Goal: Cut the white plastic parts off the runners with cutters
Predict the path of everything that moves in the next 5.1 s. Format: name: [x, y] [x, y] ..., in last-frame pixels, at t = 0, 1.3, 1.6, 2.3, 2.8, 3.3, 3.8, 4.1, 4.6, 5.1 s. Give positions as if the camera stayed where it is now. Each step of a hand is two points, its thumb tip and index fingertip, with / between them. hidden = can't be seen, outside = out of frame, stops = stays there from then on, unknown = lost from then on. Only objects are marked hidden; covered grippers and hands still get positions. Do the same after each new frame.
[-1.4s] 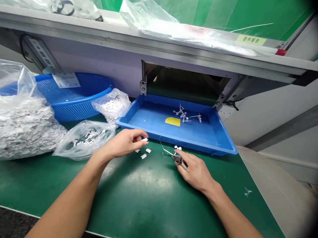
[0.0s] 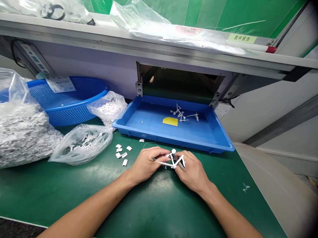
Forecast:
metal side cutters: [178, 161] [183, 154] [184, 154] [167, 178] [171, 175] [169, 176] [169, 175] [169, 175] [174, 174] [145, 186]
white plastic runner: [173, 163] [147, 195] [150, 195] [158, 164] [160, 164] [156, 159] [157, 160] [157, 161] [152, 166] [140, 182]
small white plastic disc: hidden hidden hidden hidden hidden hidden [158, 174] [157, 175] [158, 176] [89, 102]
left hand: [168, 158]/[172, 155] [114, 167]/[118, 164] [143, 202]/[144, 199] [154, 174]/[155, 171] [157, 175]/[160, 171] [155, 175]/[157, 171] [156, 178]/[162, 172] [156, 178]/[162, 171] [157, 180]/[164, 175] [90, 106]/[90, 103]
right hand: [179, 165]/[175, 159] [186, 160]/[183, 156] [186, 160]/[183, 156] [170, 183]/[164, 178] [171, 180]/[164, 171] [170, 181]/[163, 175] [171, 180]/[165, 173] [172, 179]/[167, 175] [175, 177]/[173, 180] [155, 188]/[144, 185]

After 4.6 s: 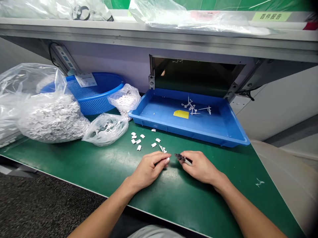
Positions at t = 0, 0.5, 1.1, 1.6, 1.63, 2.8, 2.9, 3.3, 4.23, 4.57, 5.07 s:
metal side cutters: [183, 159] [156, 167] [310, 159] [265, 150] [263, 148] [185, 145] [186, 145] [186, 145] [192, 143] [180, 157] [175, 161]
white plastic runner: [163, 149] [152, 163] [280, 157] hidden hidden hidden hidden hidden hidden hidden hidden
white plastic runner: [193, 109] [193, 109] [193, 109] [196, 105] [196, 105] [177, 125] [178, 126] [178, 126] [179, 142] [172, 148] [167, 148]
small white plastic disc: [168, 159] [110, 91] hidden hidden hidden hidden hidden hidden hidden hidden hidden
small white plastic disc: hidden hidden hidden hidden hidden [175, 136] [175, 136] [176, 136] [175, 134] [128, 100] [105, 92]
left hand: [167, 162]/[173, 159] [111, 95]/[111, 92] [167, 106]/[167, 109] [197, 107]/[197, 109] [198, 106]/[197, 108] [177, 138]/[180, 137] [177, 139]/[180, 137] [177, 139]/[179, 136] [176, 136]/[177, 132] [131, 100]/[127, 99] [110, 94]/[108, 93]
right hand: [184, 162]/[182, 165] [165, 169]/[155, 165] [301, 160]/[305, 156] [258, 149]/[254, 144] [256, 147]/[252, 142] [185, 148]/[180, 142] [185, 148]/[181, 142] [187, 148]/[182, 143] [191, 145]/[191, 149] [180, 156]/[174, 149] [176, 161]/[170, 156]

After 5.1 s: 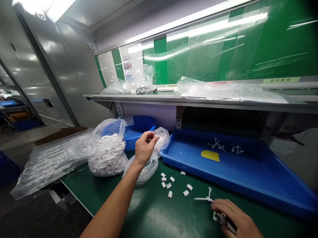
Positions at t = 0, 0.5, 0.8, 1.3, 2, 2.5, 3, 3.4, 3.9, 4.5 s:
metal side cutters: [222, 220] [243, 202] [257, 189] [254, 208] [234, 201] [235, 203] [249, 203] [214, 194] [198, 202] [212, 205]
white plastic runner: [208, 198] [218, 192] [224, 188] [223, 181] [223, 178] [226, 182] [216, 188] [206, 191] [203, 192] [216, 190]
white plastic runner: [216, 144] [216, 144] [216, 144] [216, 144] [216, 144] [216, 144] [216, 144] [216, 144] [216, 144] [220, 138]
left hand: [159, 137]/[157, 136] [180, 152]/[182, 152] [208, 185]/[216, 181] [228, 200]/[229, 201] [218, 190]/[224, 188] [219, 193]/[226, 191] [211, 193]/[214, 188] [148, 161]/[149, 160] [182, 181]/[184, 177] [217, 142]/[214, 140]

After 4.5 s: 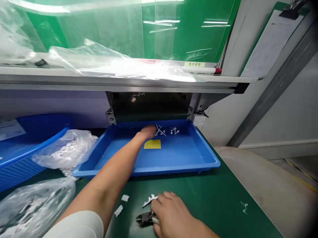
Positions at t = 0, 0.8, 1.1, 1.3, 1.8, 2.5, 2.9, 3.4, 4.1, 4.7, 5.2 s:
metal side cutters: [148, 219] [237, 169] [184, 170] [175, 179] [169, 197] [171, 201] [172, 201] [180, 203] [175, 187] outside [161, 192]
white plastic runner: [159, 130] [165, 129] [169, 166] [162, 178] [150, 178] [161, 181] [162, 182] [162, 197] [166, 203] [148, 202] [149, 186]
left hand: [157, 134]/[155, 133] [163, 132]/[161, 134] [170, 175]/[169, 178] [163, 196]/[164, 190] [145, 197]/[151, 185] [151, 204]/[159, 195] [151, 205]/[159, 196] [129, 211]/[133, 207] [171, 184]/[164, 202] [155, 206]/[152, 218] [148, 185]/[158, 199]
right hand: [156, 225]/[153, 213] [234, 171]/[228, 164] [177, 176]/[173, 169] [164, 186]/[166, 188] [172, 201]/[167, 196] [172, 203]/[167, 198] [172, 202]/[169, 198] [180, 206]/[185, 213] [175, 201]/[166, 199] outside/[147, 232] [167, 200]/[156, 184]

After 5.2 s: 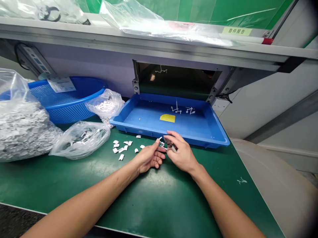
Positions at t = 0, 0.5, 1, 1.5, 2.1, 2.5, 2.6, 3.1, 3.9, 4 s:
metal side cutters: [170, 145] [167, 155] [174, 166] [169, 167] [169, 166] [175, 158] [174, 160] [181, 148] [181, 147] [179, 148]
white plastic runner: [161, 142] [158, 143] [146, 149] [153, 149] [155, 148] [166, 146] [166, 146] [166, 146] [161, 143] [160, 143]
small white plastic disc: hidden hidden hidden [155, 165] [157, 162] [156, 156] [150, 154] [124, 107] hidden hidden
left hand: [160, 141]/[166, 152] [166, 146]/[167, 151] [158, 158]/[159, 156] [156, 168]/[161, 160] [158, 164]/[163, 160] [157, 160]/[162, 155] [147, 153]/[152, 147] [127, 111]/[129, 114] [164, 146]/[164, 144] [164, 147]/[164, 145]
right hand: [174, 152]/[168, 139] [168, 159]/[162, 146] [174, 168]/[167, 159] [173, 169]/[168, 165] [172, 170]/[172, 173] [175, 165]/[172, 168] [175, 166]/[172, 169] [178, 158]/[173, 158] [181, 152]/[178, 151] [180, 155]/[177, 152]

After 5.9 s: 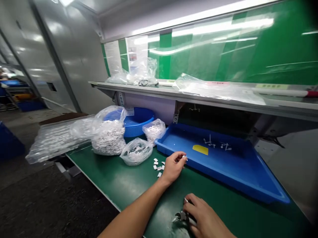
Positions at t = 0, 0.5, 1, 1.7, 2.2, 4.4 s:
metal side cutters: [184, 217] outside [296, 221] [217, 193] stops
white plastic runner: [179, 216] outside hidden hidden hidden hidden
left hand: [186, 158]/[186, 155] [146, 147]/[148, 146] [170, 162]/[170, 163] [180, 162]/[180, 162] [180, 167]/[179, 167] [186, 166]/[186, 160]
right hand: [196, 226]/[185, 218] outside unknown

